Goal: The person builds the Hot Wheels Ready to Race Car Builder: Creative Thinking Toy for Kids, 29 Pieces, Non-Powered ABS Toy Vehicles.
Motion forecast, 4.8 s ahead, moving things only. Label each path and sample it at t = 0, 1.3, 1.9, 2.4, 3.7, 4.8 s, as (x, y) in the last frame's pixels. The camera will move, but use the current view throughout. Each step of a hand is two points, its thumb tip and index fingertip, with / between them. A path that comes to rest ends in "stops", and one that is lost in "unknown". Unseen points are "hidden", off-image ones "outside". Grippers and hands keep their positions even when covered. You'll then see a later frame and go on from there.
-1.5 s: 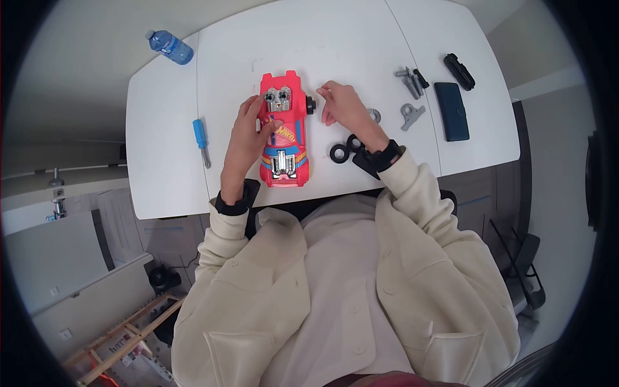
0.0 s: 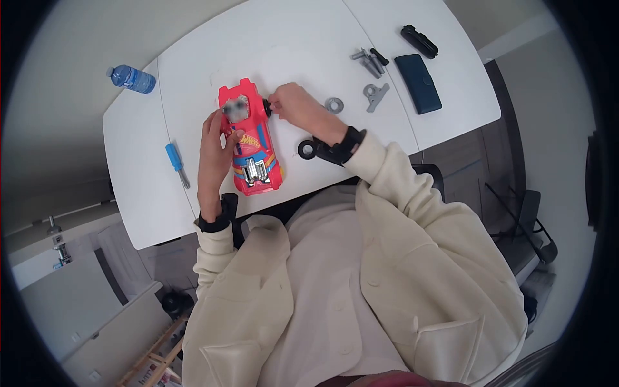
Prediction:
black toy screw: (379, 57) (211, 131) (227, 120) (223, 123) (223, 123) hidden
left hand: (238, 127)/(223, 106) (211, 138)/(202, 125) (219, 118)/(223, 113) (211, 122)/(210, 112) (226, 124)/(223, 107) (265, 162)/(272, 124)
right hand: (274, 107)/(274, 106) (247, 136)/(242, 113) (270, 151)/(243, 97) (270, 149)/(243, 94) (275, 148)/(245, 95) (312, 146)/(296, 110)

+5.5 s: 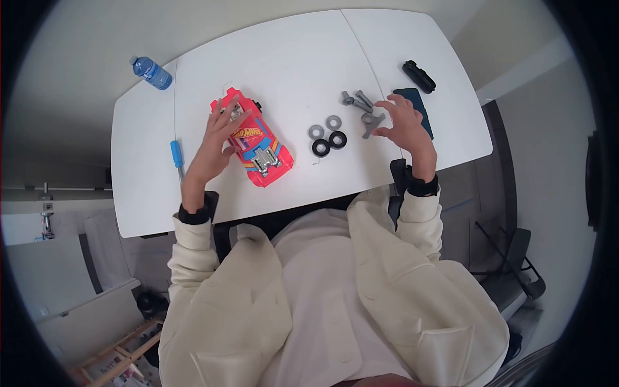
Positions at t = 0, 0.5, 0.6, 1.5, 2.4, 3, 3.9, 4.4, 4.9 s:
black wheel with black screw: (257, 106) (245, 106) (241, 107) hidden (240, 111) (264, 106) (264, 104) (264, 100) (269, 97)
black toy tire: (338, 140) (338, 140) (338, 140) (338, 140) (338, 140) (338, 139) (318, 143) (296, 147) (288, 145)
left hand: (234, 146)/(249, 106) (236, 151)/(243, 112) (234, 151)/(239, 115) (223, 160)/(212, 126) (223, 148)/(249, 121) (270, 178)/(275, 134) (274, 171)/(234, 143) (259, 157)/(241, 144) (248, 150)/(236, 138)
right hand: (376, 134)/(377, 105) (358, 121)/(363, 113) (345, 123)/(350, 114) (332, 153)/(330, 144) (340, 131)/(341, 121) (337, 145)/(337, 132) (320, 149)/(319, 130) (301, 152)/(294, 130) (298, 152)/(282, 134)

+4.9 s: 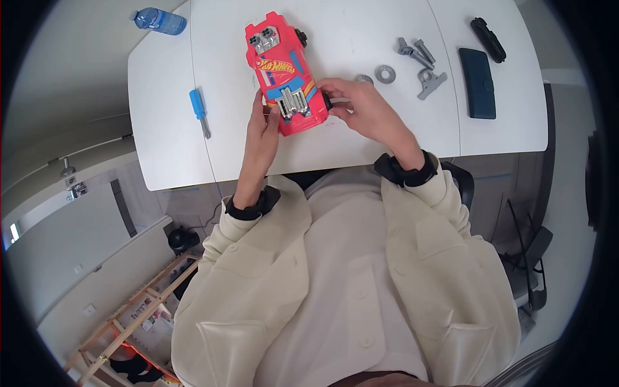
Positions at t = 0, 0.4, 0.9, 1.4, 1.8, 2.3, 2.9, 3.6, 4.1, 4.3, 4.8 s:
black toy tire: hidden hidden (363, 105) (307, 145) (256, 130) (275, 121) hidden hidden hidden hidden hidden
gray wheel rim ring: (363, 80) (363, 80) (363, 80) (363, 80) (363, 80) (363, 80) (363, 80) (329, 101) stops
left hand: (275, 103)/(262, 86) (280, 103)/(263, 85) (276, 115)/(273, 92) (305, 152)/(298, 140) (256, 137)/(250, 136) (270, 125)/(271, 123) (265, 103)/(259, 95) (284, 115)/(266, 98) (284, 114)/(276, 106) (284, 115)/(275, 105) (266, 115)/(259, 98)
right hand: (338, 108)/(318, 86) (352, 106)/(325, 74) (370, 115)/(365, 107) (316, 143)/(308, 137) (302, 120)/(298, 90) (306, 113)/(309, 81) (375, 86)/(369, 68) (331, 109)/(325, 89) (334, 104)/(326, 92) (347, 98)/(337, 85) (374, 79)/(371, 68)

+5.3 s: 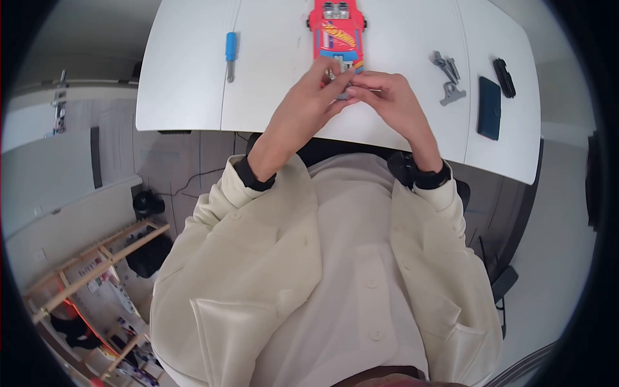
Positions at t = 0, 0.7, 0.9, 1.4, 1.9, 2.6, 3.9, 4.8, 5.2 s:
gray wheel rim ring: (344, 93) (313, 81) (314, 81) (312, 85) hidden hidden hidden hidden hidden
long gray toy bolt: (449, 71) (449, 71) (449, 71) (449, 71) (449, 71) hidden hidden (425, 77) (379, 82)
short gray toy screw: (437, 59) (437, 59) (437, 59) (437, 59) (437, 59) (437, 59) (425, 60) (438, 69) (444, 73)
left hand: (344, 99)/(355, 72) (309, 87)/(308, 71) (311, 87)/(312, 71) (309, 89)/(316, 71) (310, 94)/(317, 62) (308, 51)/(314, 44) (293, 60)/(303, 51) (304, 69)/(292, 53) (325, 91)/(313, 68)
right hand: (349, 89)/(343, 80) (358, 87)/(365, 71) (362, 86)/(365, 72) (374, 89)/(370, 72) (402, 90)/(396, 71) (451, 68)/(451, 56) (429, 64)/(425, 54) (434, 77)/(431, 72) (386, 83)/(381, 76)

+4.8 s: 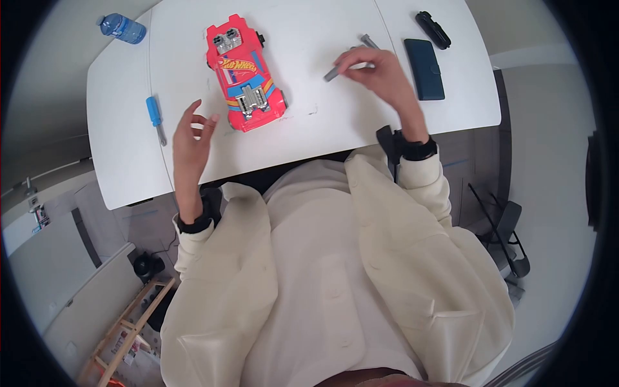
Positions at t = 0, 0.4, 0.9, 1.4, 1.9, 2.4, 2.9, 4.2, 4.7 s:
long gray toy bolt: (335, 72) (293, 94) (289, 97) (288, 99) (288, 101) (288, 101) (288, 101) hidden hidden
long gray toy bolt: (370, 42) (370, 42) (370, 42) (370, 42) (370, 42) (370, 42) (366, 36) (245, 110) (217, 131)
left hand: (215, 114)/(202, 101) (244, 125)/(228, 105) (244, 125)/(237, 118) (241, 125)/(234, 121) (240, 123)/(236, 118) (229, 118)/(210, 99) (228, 128)/(224, 108) (219, 114)/(224, 109) (230, 126)/(228, 119)
right hand: (345, 67)/(339, 63) (300, 91)/(293, 87) (293, 92)/(287, 82) (290, 103)/(287, 105) (298, 101)/(285, 94) (386, 46)/(385, 38) (373, 40)/(376, 35) (261, 107)/(255, 100) (233, 128)/(232, 118)

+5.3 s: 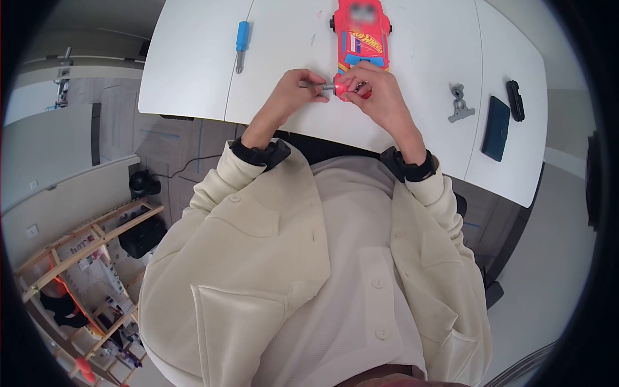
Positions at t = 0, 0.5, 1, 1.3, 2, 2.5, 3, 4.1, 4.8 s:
red Hot Wheels toy car: (363, 46) (365, 47) (360, 46) (359, 47) (360, 47) (359, 51) (360, 52) (387, 47) (379, 69)
black toy tire: hidden hidden hidden hidden hidden hidden hidden (396, 78) (410, 110)
gray wheel rim ring: (335, 86) (335, 86) (335, 86) (335, 86) hidden hidden hidden (387, 77) (400, 115)
long gray toy bolt: (317, 86) (332, 87) (335, 84) (337, 86) (339, 90) hidden hidden (402, 82) (411, 119)
left hand: (319, 85)/(323, 82) (328, 77)/(333, 75) (321, 85)/(331, 65) (329, 64)/(330, 40) (335, 82)/(338, 57) (338, 94)/(343, 58) (344, 88)/(344, 67) (388, 98)/(402, 65) (376, 88)/(412, 57)
right hand: (347, 90)/(343, 78) (366, 82)/(367, 62) (369, 80)/(387, 45) (370, 81)/(387, 45) (371, 81)/(388, 46) (378, 86)/(389, 53) (378, 86)/(393, 51) (397, 89)/(426, 56) (464, 105)/(471, 101)

